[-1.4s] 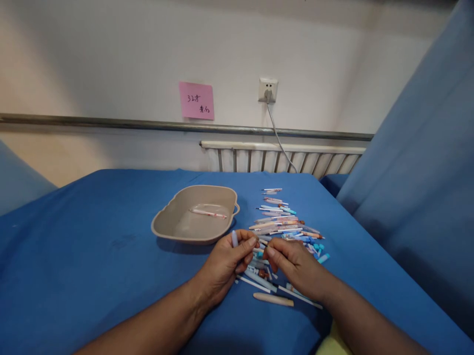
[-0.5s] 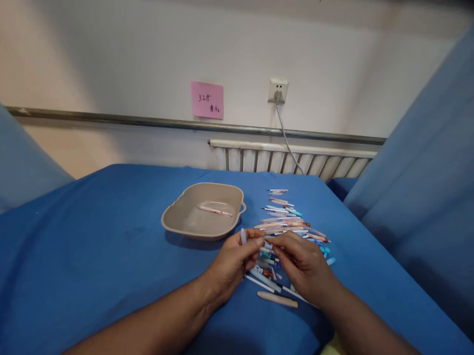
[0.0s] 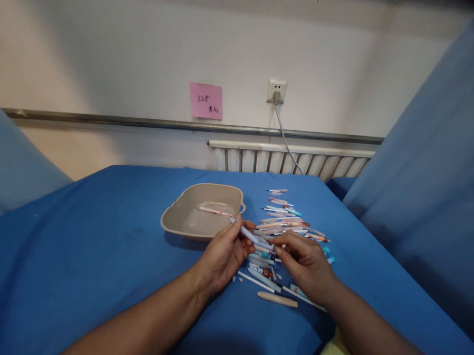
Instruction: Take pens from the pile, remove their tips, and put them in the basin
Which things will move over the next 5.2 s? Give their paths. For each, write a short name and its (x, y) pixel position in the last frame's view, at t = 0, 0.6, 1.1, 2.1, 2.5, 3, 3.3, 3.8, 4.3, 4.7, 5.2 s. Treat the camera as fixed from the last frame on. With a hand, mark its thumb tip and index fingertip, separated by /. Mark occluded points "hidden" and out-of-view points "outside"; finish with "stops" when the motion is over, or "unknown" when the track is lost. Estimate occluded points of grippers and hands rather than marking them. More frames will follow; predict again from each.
pale blue-grey pen body with white refill: (248, 234) (250, 232) (255, 237) (282, 276) (289, 284) (265, 248) (248, 258) (252, 258) (250, 256) (252, 254) (242, 270)
turquoise and light blue pen top: hidden hidden (307, 292) (307, 292) (307, 292) (307, 292) (307, 292) hidden hidden hidden (284, 256)
left hand: (243, 217)/(252, 226) (251, 222)/(256, 228) (262, 231)/(258, 232) (287, 277)/(285, 275) (299, 292)/(308, 290) (272, 246)/(270, 257) (255, 254)/(254, 263) (257, 257)/(255, 265) (255, 254)/(255, 262) (257, 254)/(256, 261) (255, 254)/(255, 254)
right hand: (278, 250)/(269, 246) (277, 250)/(268, 249) (277, 250)/(274, 252) (296, 228)/(280, 243) (299, 226)/(274, 242) (295, 228)/(297, 236) (284, 261)/(284, 265) (294, 288)/(294, 289) (286, 297)/(288, 298) (308, 286)/(310, 286) (287, 265)/(290, 267)

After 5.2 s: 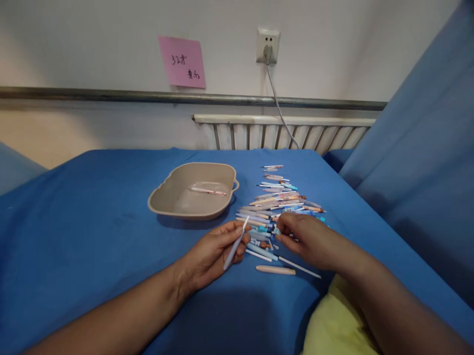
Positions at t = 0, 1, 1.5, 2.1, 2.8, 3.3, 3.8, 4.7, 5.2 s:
pale blue-grey pen body with white refill: (235, 247) (239, 250) (239, 251) (245, 264) (239, 262) (241, 260) (243, 256) (247, 245) (246, 238)
turquoise and light blue pen top: (277, 230) (288, 213) (284, 222) (272, 226) (262, 234) (262, 240) (262, 239) (265, 229) (283, 204)
left hand: (247, 230)/(248, 230) (251, 235)/(252, 240) (251, 236)/(252, 239) (260, 250)/(260, 257) (254, 241)/(260, 244) (254, 242)/(258, 246) (255, 243)/(259, 247) (255, 242)/(248, 251) (250, 235)/(244, 247)
right hand: (281, 238)/(283, 239) (286, 200)/(287, 206) (279, 212)/(287, 218) (272, 215)/(276, 217) (266, 230)/(270, 228) (263, 239)/(264, 240) (262, 240)/(263, 240) (263, 233)/(264, 230) (284, 202)/(282, 207)

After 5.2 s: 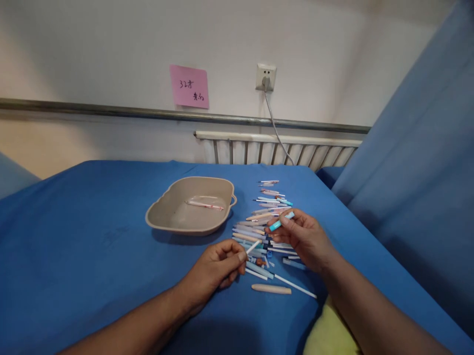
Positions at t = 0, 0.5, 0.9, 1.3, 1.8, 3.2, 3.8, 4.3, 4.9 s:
pale blue-grey pen body with white refill: (245, 254) (245, 255) (247, 262) (244, 272) (244, 269) (247, 264) (240, 276) (241, 262) (234, 248)
turquoise and light blue pen top: (281, 221) (278, 242) (273, 247) (265, 257) (265, 257) (263, 246) (261, 245) (261, 242) (264, 249)
left hand: (249, 252)/(243, 264) (250, 254)/(244, 265) (254, 262)/(249, 268) (255, 270)/(254, 258) (256, 268)/(252, 258) (254, 255)/(252, 268) (253, 255)/(255, 262) (252, 254)/(250, 259) (240, 241)/(240, 251)
right hand: (282, 219)/(280, 224) (271, 242)/(274, 246) (266, 251)/(266, 254) (265, 262)/(262, 262) (264, 262)/(261, 261) (256, 260)/(253, 248) (251, 262)/(255, 261) (268, 251)/(266, 233) (261, 254)/(258, 254)

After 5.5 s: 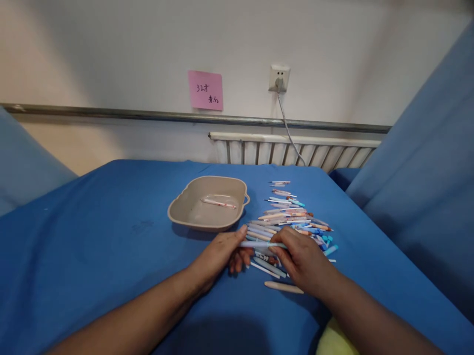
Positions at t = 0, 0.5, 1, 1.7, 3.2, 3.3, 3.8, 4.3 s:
pale blue-grey pen body with white refill: (248, 244) (256, 248) (255, 256) (271, 249) (262, 254) (258, 247) (250, 231) (250, 228)
turquoise and light blue pen top: (273, 245) (274, 245) (271, 252) (286, 236) (278, 255) (271, 243) (255, 221) (255, 218)
left hand: (251, 230)/(254, 249) (260, 245)/(255, 260) (261, 248)/(256, 268) (278, 249)/(276, 254) (269, 260)/(274, 258) (267, 252)/(271, 252) (255, 226)/(260, 235) (254, 224)/(258, 233)
right hand: (275, 249)/(273, 250) (273, 251)/(273, 253) (273, 256)/(272, 257) (295, 229)/(294, 226) (284, 261)/(284, 252) (293, 250)/(293, 245) (289, 258)/(284, 261) (281, 263)/(275, 259)

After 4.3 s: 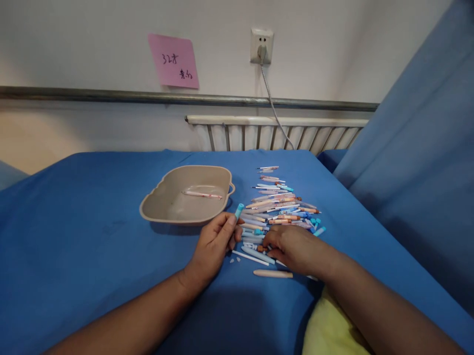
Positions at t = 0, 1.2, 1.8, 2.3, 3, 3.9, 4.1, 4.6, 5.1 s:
pale blue-grey pen body with white refill: (233, 222) (237, 224) (239, 227) (242, 231) (245, 236) (247, 241) stops
turquoise and light blue pen top: (238, 211) (243, 214) (244, 218) (249, 221) (253, 228) (257, 233) stops
left hand: (237, 217)/(243, 227) (243, 220)/(243, 233) (244, 223)/(243, 238) (248, 228)/(246, 239) (253, 235)/(254, 238) (258, 241)/(260, 244) stops
right hand: (269, 254)/(262, 249) (280, 243)/(274, 243) (284, 238)/(274, 236) (284, 238)/(276, 237) (279, 228)/(274, 229) (270, 225)/(270, 228) (270, 225)/(270, 231) (272, 228)/(272, 233) (271, 229)/(273, 235)

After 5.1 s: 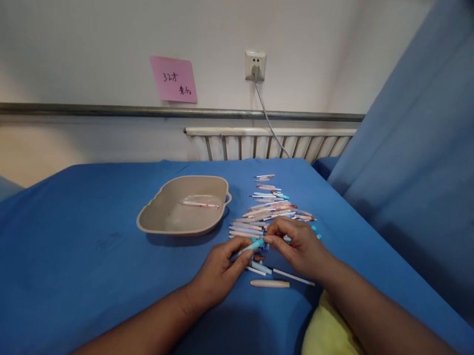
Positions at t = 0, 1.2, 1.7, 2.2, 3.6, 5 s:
pale blue-grey pen body with white refill: (242, 251) (237, 278) (240, 279) (234, 264) (243, 253) (246, 261)
turquoise and light blue pen top: (256, 245) (258, 250) (257, 248) (248, 235) (254, 241) (257, 251)
small white pen tip piece: (265, 240) (265, 241) (263, 236) (253, 223) (263, 231) (265, 244)
left hand: (255, 253)/(261, 254) (259, 252)/(263, 259) (259, 251)/(261, 256) (248, 240)/(252, 245) (255, 248)/(256, 254) (261, 258)/(261, 260)
right hand: (268, 239)/(270, 244) (264, 239)/(269, 246) (263, 236)/(265, 238) (269, 241)/(270, 242) (270, 226)/(269, 227) (263, 240)/(271, 243)

